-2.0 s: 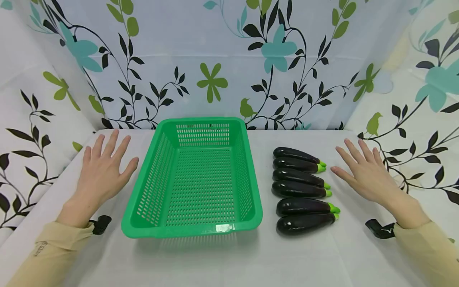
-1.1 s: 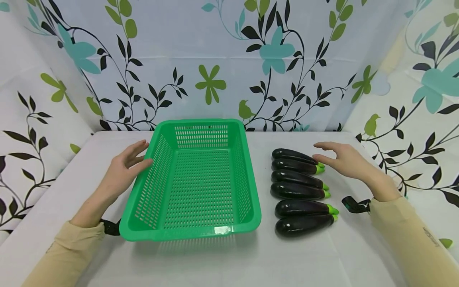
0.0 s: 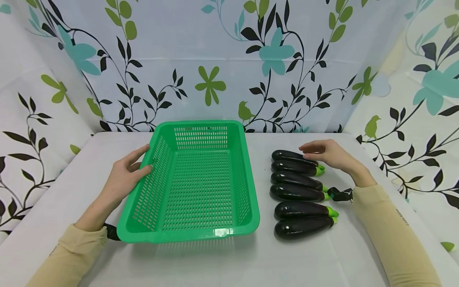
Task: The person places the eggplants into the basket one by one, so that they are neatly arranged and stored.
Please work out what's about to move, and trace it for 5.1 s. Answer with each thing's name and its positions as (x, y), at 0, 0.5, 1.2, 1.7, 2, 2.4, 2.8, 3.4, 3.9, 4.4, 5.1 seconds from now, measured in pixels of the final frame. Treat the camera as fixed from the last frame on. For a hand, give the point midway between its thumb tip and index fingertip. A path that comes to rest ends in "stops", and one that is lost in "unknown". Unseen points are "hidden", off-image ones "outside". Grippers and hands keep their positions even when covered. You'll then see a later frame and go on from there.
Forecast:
dark purple eggplant with green stem: (295, 157) (295, 158) (295, 156) (293, 152) (292, 150) (282, 137) (262, 131) (233, 126) (206, 128) (193, 138) (195, 148)
right hand: (298, 152) (299, 158) (301, 156) (300, 152) (299, 149) (289, 137) (269, 129) (241, 124) (215, 125) (198, 134) (199, 143)

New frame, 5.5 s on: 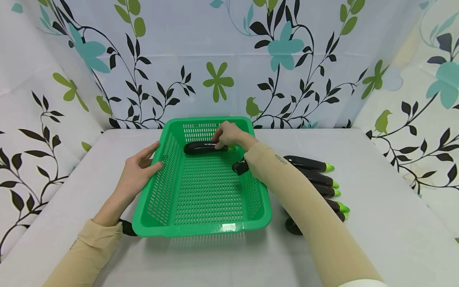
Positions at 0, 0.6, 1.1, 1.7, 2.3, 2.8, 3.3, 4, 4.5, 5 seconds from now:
right hand: (210, 144) (212, 144) (211, 144) (212, 127) (245, 107) (276, 123) (303, 143) (307, 155) (306, 159) (304, 161)

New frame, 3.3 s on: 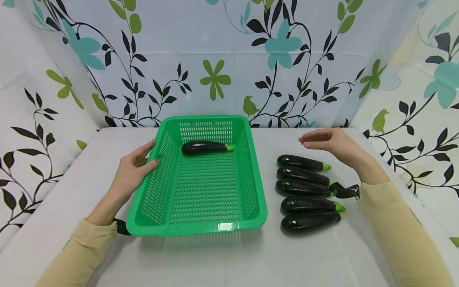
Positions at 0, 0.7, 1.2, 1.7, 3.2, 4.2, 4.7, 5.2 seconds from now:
dark purple eggplant with green stem: (301, 163) (301, 163) (301, 163) (301, 161) (301, 157) (299, 153) stops
right hand: (300, 142) (304, 155) (302, 159) (301, 160) (300, 156) (301, 152) stops

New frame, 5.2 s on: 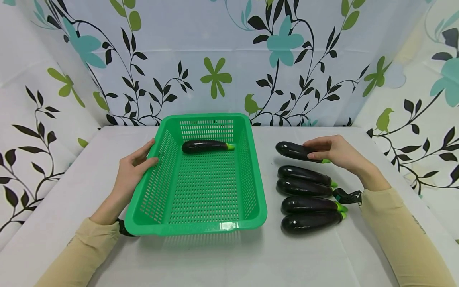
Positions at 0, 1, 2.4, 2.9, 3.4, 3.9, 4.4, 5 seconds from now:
dark purple eggplant with green stem: (300, 151) (286, 137) (238, 128) (213, 126) (196, 130) (188, 132) (193, 141) (200, 156)
right hand: (301, 151) (288, 136) (240, 126) (215, 123) (200, 126) (190, 128) (194, 138) (199, 151)

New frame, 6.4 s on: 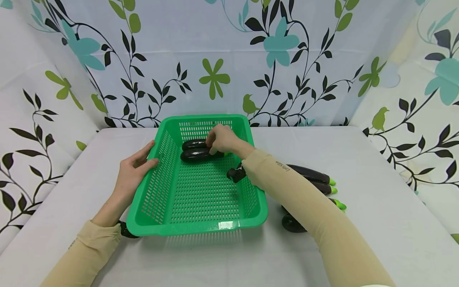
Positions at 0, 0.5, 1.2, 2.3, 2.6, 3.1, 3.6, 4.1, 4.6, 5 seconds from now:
right hand: (204, 149) (205, 146) (193, 129) (243, 122) (259, 128) (267, 136) (282, 144) (310, 146) (319, 150) (316, 158)

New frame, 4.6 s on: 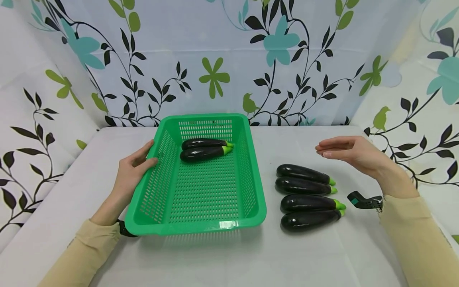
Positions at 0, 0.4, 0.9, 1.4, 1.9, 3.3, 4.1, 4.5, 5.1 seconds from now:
dark purple eggplant with green stem: (303, 173) (303, 173) (303, 173) (303, 173) (304, 173) (304, 169) (304, 163) (302, 161) (298, 148)
right hand: (319, 149) (316, 158) (317, 165) (317, 171) (315, 172) (314, 169) (315, 164) (314, 163) (310, 150)

